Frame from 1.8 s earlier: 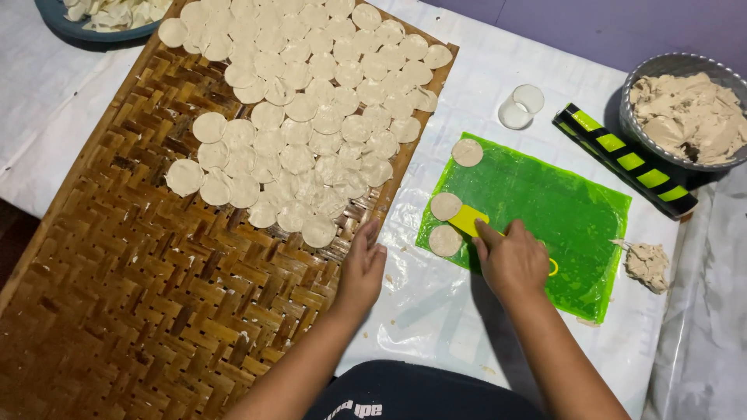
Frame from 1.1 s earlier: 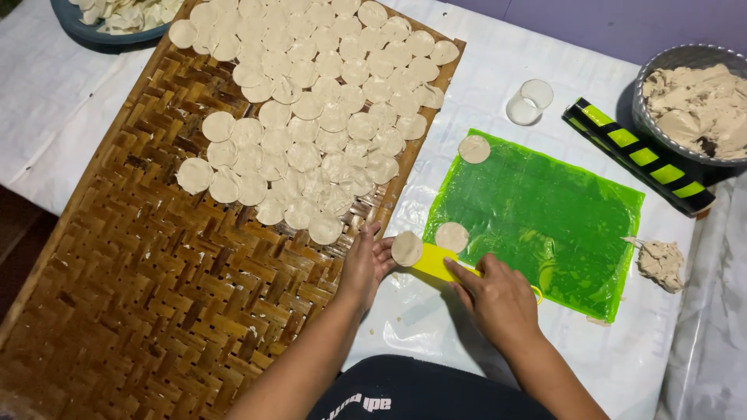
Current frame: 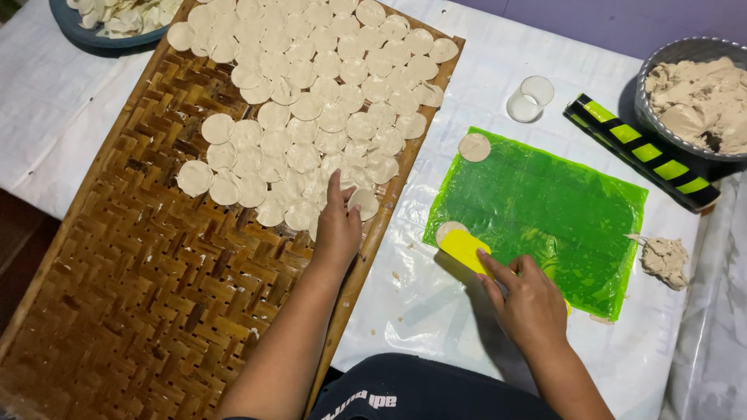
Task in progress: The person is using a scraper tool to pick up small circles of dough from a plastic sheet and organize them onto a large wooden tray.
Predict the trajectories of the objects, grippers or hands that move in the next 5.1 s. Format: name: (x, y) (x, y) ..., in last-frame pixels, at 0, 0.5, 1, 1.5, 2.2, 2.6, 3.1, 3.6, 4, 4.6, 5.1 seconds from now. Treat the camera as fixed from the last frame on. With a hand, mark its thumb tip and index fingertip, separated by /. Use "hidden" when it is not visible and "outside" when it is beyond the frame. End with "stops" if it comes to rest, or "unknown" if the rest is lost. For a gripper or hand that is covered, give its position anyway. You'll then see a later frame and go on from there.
yellow plastic scraper: (500, 271) (518, 275) (521, 275) (501, 259) (482, 275) (476, 277) (486, 280) (498, 274) (530, 209) (528, 177) (494, 197)
small dough circle: (452, 236) (452, 236) (452, 236) (443, 230) (416, 262) (400, 265) (367, 242) (358, 230) stops
small dough circle: (474, 147) (474, 147) (474, 147) (474, 147) (474, 147) (474, 147) (474, 147) (474, 147) (474, 147) (477, 145) (425, 181)
left hand: (356, 207)/(334, 172) (370, 214)/(351, 176) (405, 240)/(396, 209) (397, 230)/(398, 216) (366, 236)/(364, 219) (376, 237)/(396, 236) (365, 243)/(352, 210) (352, 233)/(340, 196) (394, 252)/(389, 217) (401, 257)/(401, 225) (385, 195)/(408, 193)
right hand: (482, 281)/(481, 257) (495, 279)/(498, 261) (494, 274)/(498, 265) (486, 271)/(483, 246) (465, 291)/(459, 267) (458, 294)/(447, 268) (469, 291)/(462, 266) (478, 288)/(474, 262) (505, 209)/(509, 194) (506, 181)/(511, 173) (483, 209)/(477, 184)

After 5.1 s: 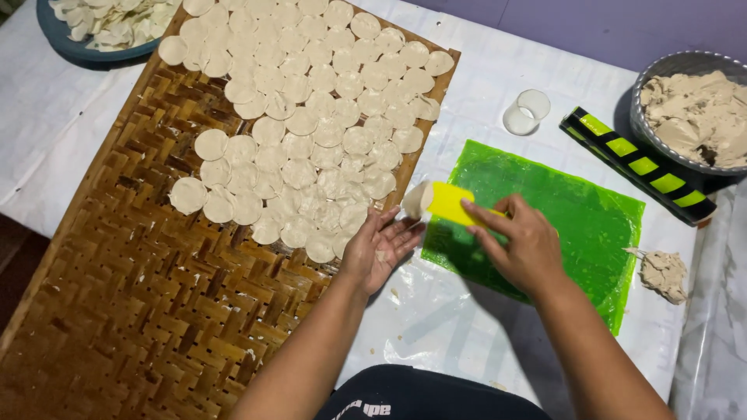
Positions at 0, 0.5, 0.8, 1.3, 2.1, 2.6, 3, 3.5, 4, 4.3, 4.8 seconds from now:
yellow plastic scraper: (486, 215) (477, 265) (487, 266) (495, 278) (710, 348) (706, 358) (653, 296) (586, 272) (585, 286) outside outside
small dough circle: (417, 201) (400, 239) (389, 213) (381, 205) (396, 211) stops
lump of dough: (663, 274) (663, 274) (663, 274) (663, 274) (675, 274) (675, 277) (602, 239) (553, 233) stops
left hand: (377, 211)/(400, 208) (354, 215)/(374, 207) (362, 191)/(371, 179) (369, 188)/(350, 164) (458, 264)/(444, 226) (460, 264)/(445, 229) (463, 263)/(446, 228) (467, 265)/(450, 232) (463, 262)/(450, 226) (458, 258)/(444, 220) (555, 259)/(547, 201)
right hand: (475, 227)/(468, 201) (457, 278)/(451, 253) (467, 277)/(464, 252) (474, 288)/(472, 264) (673, 326)/(687, 315) (668, 327)/(708, 326) (636, 295)/(648, 268) (573, 281)/(574, 240) (578, 294)/(568, 255) (737, 351)/outside (698, 204)/(713, 181)

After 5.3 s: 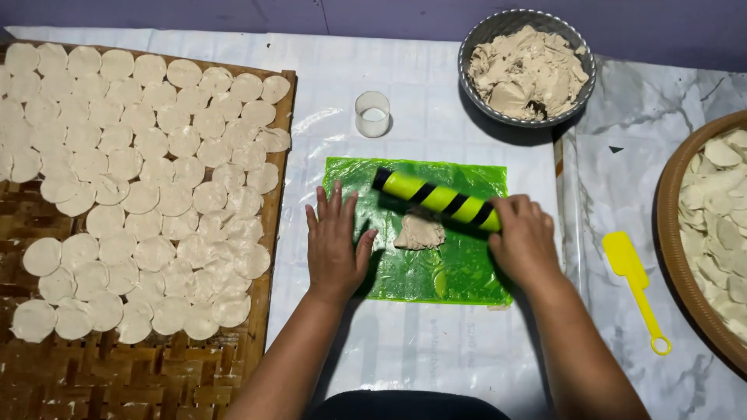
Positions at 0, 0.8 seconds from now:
lump of dough: (420, 231) (410, 208)
green and black striped rolling pin: (444, 201) (411, 207)
left hand: (376, 230)/(349, 191) (372, 167)/(356, 137)
right hand: (494, 239)/(492, 200) (430, 165)/(443, 140)

